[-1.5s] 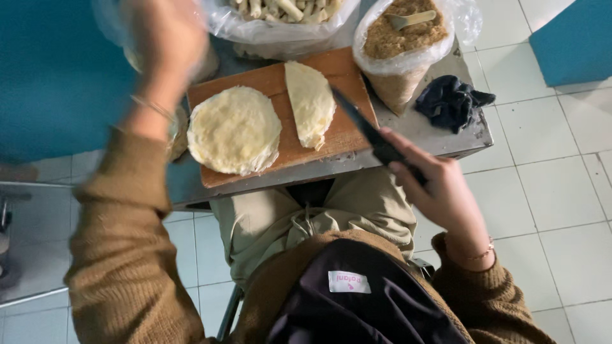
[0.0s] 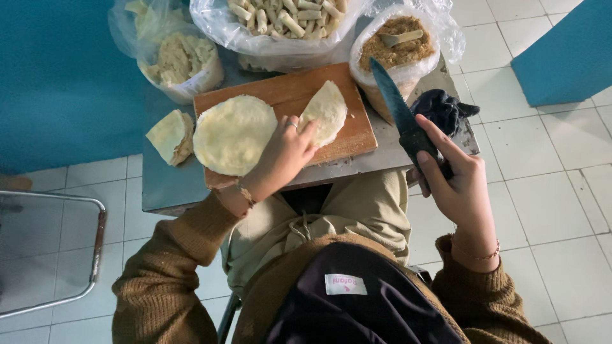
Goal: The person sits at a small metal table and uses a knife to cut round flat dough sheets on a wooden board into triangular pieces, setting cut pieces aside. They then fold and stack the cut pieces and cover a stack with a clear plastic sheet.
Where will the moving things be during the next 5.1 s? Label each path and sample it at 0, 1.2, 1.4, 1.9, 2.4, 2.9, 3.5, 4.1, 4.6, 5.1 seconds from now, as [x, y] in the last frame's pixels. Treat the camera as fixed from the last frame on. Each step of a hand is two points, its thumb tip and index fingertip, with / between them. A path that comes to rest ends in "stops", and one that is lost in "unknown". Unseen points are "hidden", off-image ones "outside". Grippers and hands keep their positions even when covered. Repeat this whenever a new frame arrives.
black-handled knife: [409, 129] [339, 136] [341, 137] [339, 136] [330, 126] [338, 134] [351, 148] [371, 163] [377, 164] [334, 151]
half-round dough stack: [324, 114] [320, 127] [319, 127] [318, 129] [318, 127] [318, 128] [321, 127] [327, 118] [297, 143] [296, 147]
left hand: [316, 149]/[317, 120] [307, 129]/[322, 119] [306, 131]/[332, 116] [305, 137]/[335, 116] [305, 140]/[333, 115] [303, 135]/[336, 114] [306, 138]/[338, 113] [319, 137]/[298, 123] [293, 138]/[289, 120] [289, 141]/[285, 126]
right hand: [422, 154]/[419, 118] [352, 161]/[346, 128] [352, 162]/[360, 137] [347, 156]/[366, 155] [337, 145]/[355, 141] [350, 156]/[368, 149] [361, 170]/[377, 160] [386, 187]/[401, 176] [394, 183]/[406, 176] [345, 171]/[362, 167]

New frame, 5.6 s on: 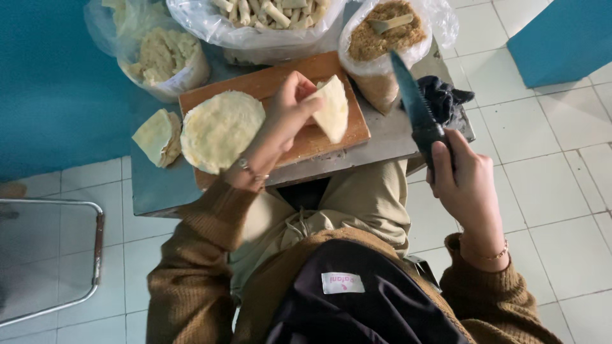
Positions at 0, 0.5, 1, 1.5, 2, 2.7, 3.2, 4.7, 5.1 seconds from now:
black-handled knife: [421, 117] [409, 119] [414, 116] [416, 116] [401, 121] [394, 129] [390, 131] [286, 114] [283, 114]
half-round dough stack: [331, 108] [331, 107] [334, 105] [184, 97] [142, 121] [161, 135] stops
round dough stack: [223, 131] [223, 131] [223, 131] [223, 131] [223, 131] [223, 131] [223, 131] [282, 125] [282, 126]
left hand: [325, 103]/[316, 90] [321, 103]/[307, 103] [335, 113]/[309, 98] [185, 112]/[161, 76] [127, 116]/[125, 97] [155, 116]/[145, 113] [183, 141]/[158, 129] [255, 120]/[243, 105] [258, 121]/[258, 95]
right hand: [435, 142]/[429, 140] [424, 142]/[415, 134] [431, 140]/[422, 136] [432, 138]/[422, 132] [420, 143]/[412, 134] [414, 149]/[408, 143] [410, 152]/[406, 144] [302, 142]/[294, 107] [300, 144]/[294, 112]

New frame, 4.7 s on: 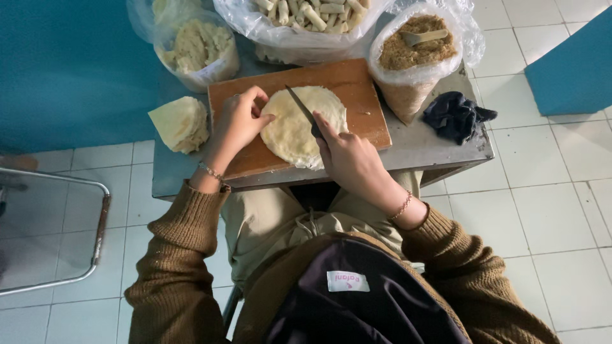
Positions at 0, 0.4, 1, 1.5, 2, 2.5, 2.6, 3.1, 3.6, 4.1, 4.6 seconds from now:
black-handled knife: [307, 114] [303, 114] [303, 113] [308, 120] [312, 123] [328, 144] [322, 139] [329, 151] [342, 170] [343, 172] [324, 153]
round dough stack: [302, 124] [305, 125] [306, 124] [309, 124] [308, 125] [312, 124] [309, 124] [310, 125] [313, 125] [306, 121] [276, 103]
left hand: [273, 118]/[263, 101] [277, 118]/[279, 93] [279, 115]/[303, 97] [278, 116]/[303, 96] [288, 126]/[317, 111] [289, 127]/[320, 108] [289, 124]/[320, 108] [288, 134]/[326, 117] [302, 133]/[335, 120] [311, 160]/[317, 152] [299, 142]/[300, 139]
right hand: [319, 143]/[316, 108] [316, 144]/[314, 113] [313, 139]/[308, 108] [319, 148]/[315, 118] [325, 153]/[321, 122] [343, 175]/[338, 141] [336, 170]/[331, 134] [345, 185]/[343, 150] [358, 208]/[354, 173] [355, 208]/[354, 178] [337, 186]/[334, 145]

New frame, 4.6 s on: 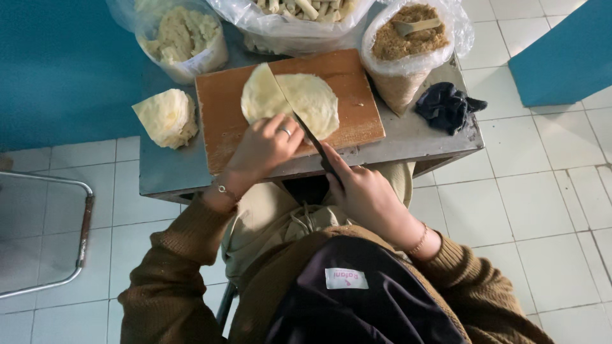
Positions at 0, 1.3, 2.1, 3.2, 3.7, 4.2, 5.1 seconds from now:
black-handled knife: [318, 146] [383, 133] [318, 113] [263, 67] [301, 96] [265, 137] [257, 137]
round dough stack: [267, 96] [231, 61] [226, 49] [229, 77] [250, 115] [244, 131] [247, 133]
cut half-moon dough piece: [312, 103] [312, 103] [323, 80] [310, 86] [304, 87] stops
left hand: [292, 135]/[292, 132] [214, 50]/[218, 34] [183, 35]/[189, 24] [193, 62]/[188, 26] [245, 155]/[252, 143] [225, 173]/[228, 163] [236, 141]/[258, 117]
right hand: [331, 179]/[328, 138] [397, 168]/[397, 132] [327, 135]/[325, 102] [279, 81]/[270, 56] [320, 116]/[309, 84] [289, 164]/[275, 131] [283, 166]/[271, 137]

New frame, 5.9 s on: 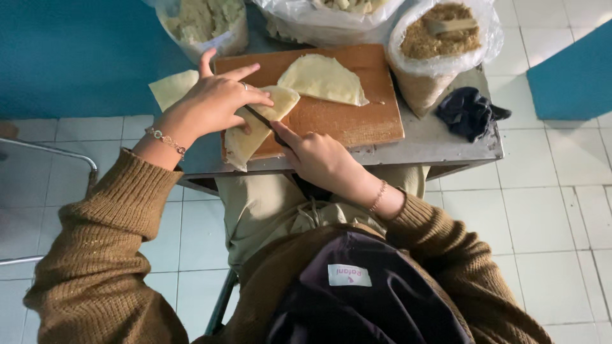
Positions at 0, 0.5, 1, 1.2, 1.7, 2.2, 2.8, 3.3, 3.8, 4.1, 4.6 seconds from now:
black-handled knife: [265, 121] [262, 120] [291, 145] [283, 141] [364, 157] [373, 151] [390, 142] [424, 133] [349, 130] stops
round dough stack: [256, 122] [256, 124] [260, 119] [244, 140] [275, 104] [277, 105] [264, 97] stops
cut half-moon dough piece: [323, 79] [323, 79] [323, 79] [323, 79] [323, 79] [323, 79] [327, 79] [351, 99] [345, 113] stops
left hand: [247, 129]/[269, 106] [242, 128]/[271, 103] [244, 130]/[228, 119] [238, 129]/[227, 118] [267, 91]/[271, 83] [277, 99]/[278, 87] [308, 76]/[297, 52] [329, 97]/[315, 89] [313, 109]/[315, 94] [320, 130]/[352, 107] [316, 135]/[353, 111]
right hand: [284, 152]/[274, 119] [278, 151]/[270, 118] [314, 176]/[304, 141] [315, 183]/[306, 146] [378, 184]/[374, 145] [388, 181]/[383, 140] [406, 176]/[407, 135] [435, 168]/[444, 127] [360, 165]/[359, 127] stops

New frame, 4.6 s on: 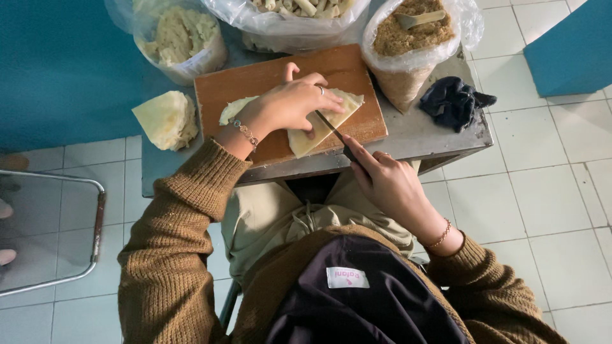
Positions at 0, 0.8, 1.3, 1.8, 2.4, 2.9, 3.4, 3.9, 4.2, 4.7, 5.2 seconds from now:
black-handled knife: [338, 135] [333, 128] [328, 123] [323, 120] [351, 155] [397, 164] [412, 157] [328, 72] [289, 54] [306, 48] [324, 42]
round dough stack: [235, 110] [235, 110] [235, 110] [235, 110] [235, 110] [235, 110] [235, 110] [235, 110] [235, 110] [235, 110] [253, 118]
cut half-moon dough piece: [325, 120] [325, 118] [325, 118] [315, 101] [290, 113] [332, 92] [330, 96] [326, 100] [327, 100] [327, 100] [322, 98]
left hand: [308, 139]/[342, 112] [309, 136]/[344, 109] [308, 140]/[344, 112] [314, 147]/[304, 129] [279, 128]/[278, 122] [327, 77]/[333, 69] [309, 105]/[311, 98] [303, 107]/[301, 101] [264, 75]/[266, 68] [276, 34]/[275, 29] [259, 122]/[237, 106]
right hand: [353, 167]/[345, 130] [345, 155]/[336, 118] [336, 145]/[330, 110] [337, 149]/[332, 116] [364, 184]/[359, 148] [410, 191]/[404, 154] [423, 183]/[419, 146] [348, 91]/[334, 67] [308, 70]/[287, 49] [325, 47]/[310, 37] [323, 102]/[326, 80]

